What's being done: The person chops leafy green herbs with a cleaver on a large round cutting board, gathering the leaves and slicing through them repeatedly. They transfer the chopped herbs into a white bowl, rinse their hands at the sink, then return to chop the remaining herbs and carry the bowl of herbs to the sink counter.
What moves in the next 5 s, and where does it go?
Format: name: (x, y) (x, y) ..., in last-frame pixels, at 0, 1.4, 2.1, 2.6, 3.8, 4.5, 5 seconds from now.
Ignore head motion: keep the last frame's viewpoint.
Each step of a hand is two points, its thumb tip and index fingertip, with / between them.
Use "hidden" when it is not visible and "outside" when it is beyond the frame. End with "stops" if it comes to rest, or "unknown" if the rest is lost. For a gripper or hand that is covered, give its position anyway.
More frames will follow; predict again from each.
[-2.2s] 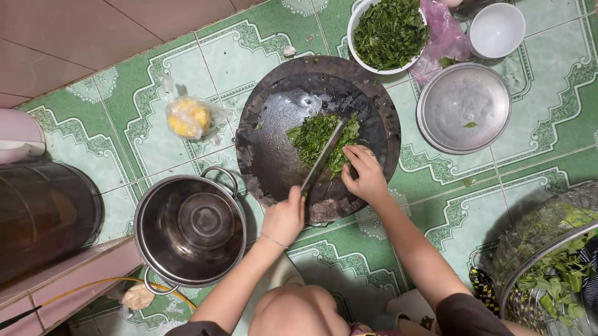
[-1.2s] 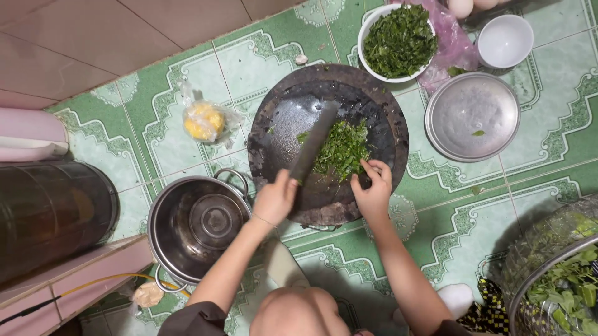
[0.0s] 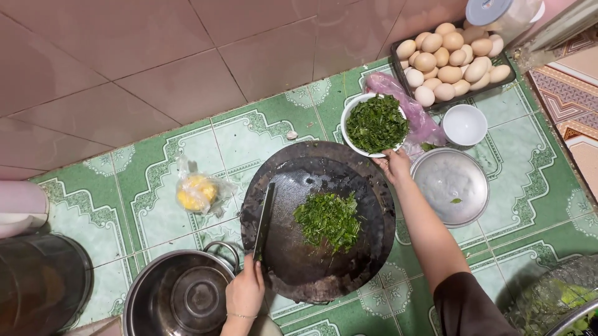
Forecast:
cleaver with wooden handle: (263, 229) (278, 278) (292, 250) (311, 245) (307, 269) (290, 290) (296, 264)
white bowl of chopped herbs: (375, 125) (276, 187) (267, 194) stops
pile of chopped green herbs: (328, 221) (328, 221) (328, 221) (328, 221) (338, 240) (340, 246) (340, 246)
left hand: (258, 264)/(252, 256) (253, 326)/(256, 303) (275, 290)/(278, 258) (287, 289)/(294, 259) (285, 306)/(283, 297) (265, 334)/(260, 317) (274, 304)/(279, 282)
right hand: (386, 151)/(386, 146) (322, 177)/(306, 161) (368, 225)/(366, 211) (380, 224)/(376, 210) (298, 315)/(292, 271) (409, 248)/(360, 236) (409, 236)/(383, 215)

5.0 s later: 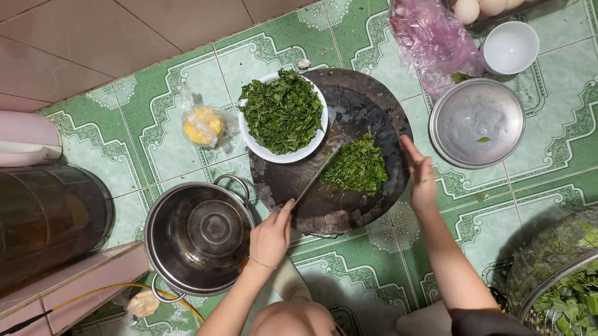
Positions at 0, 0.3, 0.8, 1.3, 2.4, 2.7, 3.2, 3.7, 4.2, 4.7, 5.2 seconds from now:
cleaver with wooden handle: (309, 185) (303, 184) (314, 188) (325, 204) (249, 127) (242, 123) (236, 123) (231, 120) (234, 124) (253, 132) (257, 143)
pile of chopped green herbs: (356, 166) (356, 166) (347, 167) (348, 164) (279, 99) (279, 100) hidden hidden hidden hidden hidden
left hand: (287, 219)/(292, 200) (290, 217)/(287, 192) (303, 217)/(301, 195) (320, 217)/(319, 196) (233, 178)/(228, 145) (225, 179)/(219, 145) (222, 175)/(215, 142) (217, 174)/(209, 142) (228, 170)/(219, 142) (239, 162)/(249, 147) (247, 175)/(251, 159)
right hand: (430, 156)/(404, 138) (392, 177)/(394, 149) (357, 170)/(369, 145) (332, 171)/(360, 147) (271, 108)/(291, 78) (273, 114)/(292, 81) (290, 108)/(294, 72) (265, 102)/(261, 87) (273, 113)/(267, 98) (270, 192)/(250, 160) (276, 122)/(263, 84)

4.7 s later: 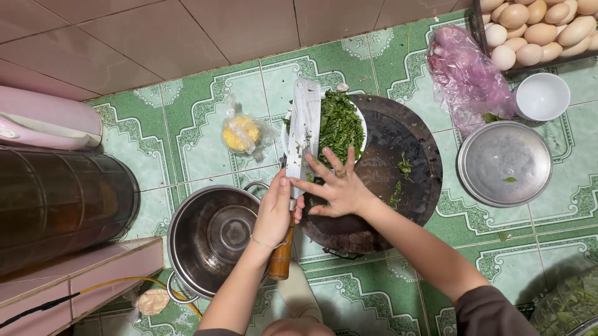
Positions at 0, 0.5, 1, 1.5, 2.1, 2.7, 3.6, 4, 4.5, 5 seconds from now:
cleaver with wooden handle: (299, 154) (303, 165) (307, 156) (319, 164) (314, 172) (301, 169) (313, 171) (296, 166) (296, 171) (293, 179)
left hand: (285, 180)/(291, 167) (292, 193)/(293, 178) (290, 205)/(285, 182) (298, 201)/(300, 183) (297, 204)/(297, 188) (286, 204)/(286, 188) (292, 212)/(293, 193) (285, 200)/(284, 183) (284, 206)/(285, 188) (279, 218)/(278, 198)
right hand: (306, 212)/(292, 180) (327, 149)/(317, 113) (366, 107)/(347, 98) (356, 118)/(333, 115) (371, 111)/(332, 118) (381, 108)/(342, 116) (386, 98)/(342, 101) (388, 100)/(336, 113) (391, 101)/(346, 105) (357, 114)/(341, 104)

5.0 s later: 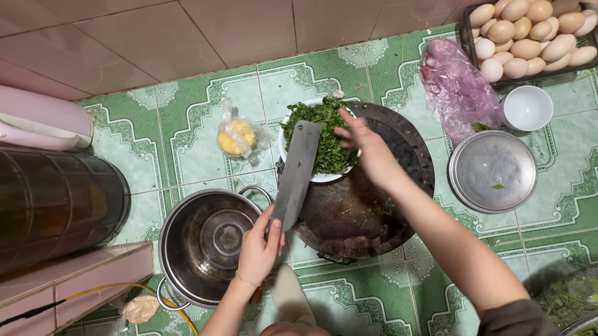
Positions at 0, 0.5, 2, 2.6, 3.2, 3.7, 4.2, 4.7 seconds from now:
cleaver with wooden handle: (293, 184) (303, 215) (359, 232) (320, 192) (273, 184) (343, 228) (359, 210) (359, 210)
white bowl of chopped herbs: (320, 138) (320, 138) (320, 138) (320, 138) (320, 138) (320, 138) (320, 138) (333, 148)
left hand: (279, 222)/(278, 202) (281, 250)/(280, 233) (344, 253)/(347, 238) (303, 230)/(303, 209) (260, 226)/(260, 201) (318, 253)/(329, 234) (325, 208)/(326, 196) (311, 180)/(305, 165)
right hand: (358, 121)/(341, 111) (372, 154)/(381, 145) (379, 224)/(387, 205) (341, 175)/(343, 165) (327, 140)/(328, 120) (409, 130)/(413, 114) (391, 144)/(390, 138) (372, 143)/(371, 140)

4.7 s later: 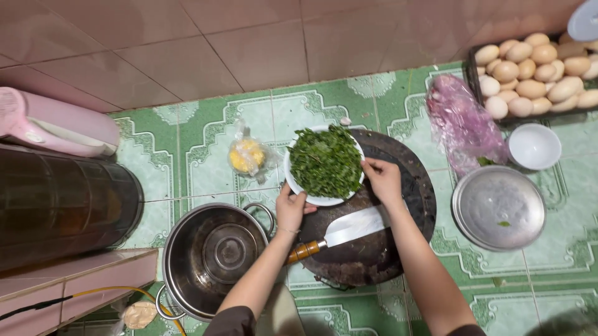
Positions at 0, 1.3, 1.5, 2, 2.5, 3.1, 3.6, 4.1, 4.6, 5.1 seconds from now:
white bowl of chopped herbs: (324, 164) hidden hidden hidden hidden outside hidden hidden hidden hidden
left hand: (303, 193)/(300, 179) outside outside outside outside outside outside outside outside outside
right hand: (362, 164)/(362, 161) (262, 252)/(252, 273) (211, 317)/(211, 323) outside outside outside outside outside outside outside

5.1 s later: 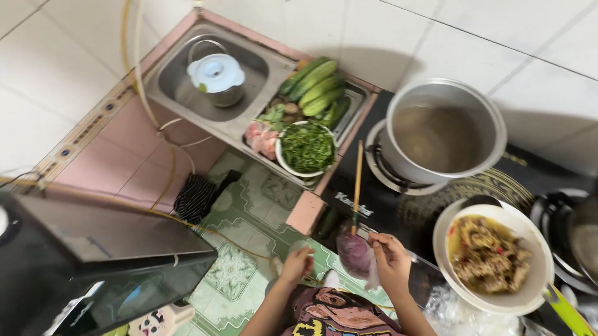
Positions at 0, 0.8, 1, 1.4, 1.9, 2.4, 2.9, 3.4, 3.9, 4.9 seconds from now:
white star-shaped tap knob: (66, 38) (66, 38) (66, 38) (66, 38) (203, 125) (237, 150) (237, 150) (237, 150) (237, 150) (147, 156)
left hand: (308, 247)/(315, 252) (247, 212)/(257, 215) (232, 201)/(240, 208) (212, 118)/(206, 104) (258, 125)/(250, 114) (264, 162)/(276, 165) (256, 163)/(262, 166) (237, 163)/(252, 164) (228, 175)/(244, 172) (161, 162)/(155, 140)
right hand: (374, 244)/(370, 237) (349, 240)/(341, 236) (341, 235)/(334, 231) (287, 184)/(282, 181) (270, 169)/(265, 168) (266, 172)/(255, 171) (263, 168)/(251, 169) (234, 157)/(235, 149) (218, 175)/(224, 169) (191, 196)/(193, 193)

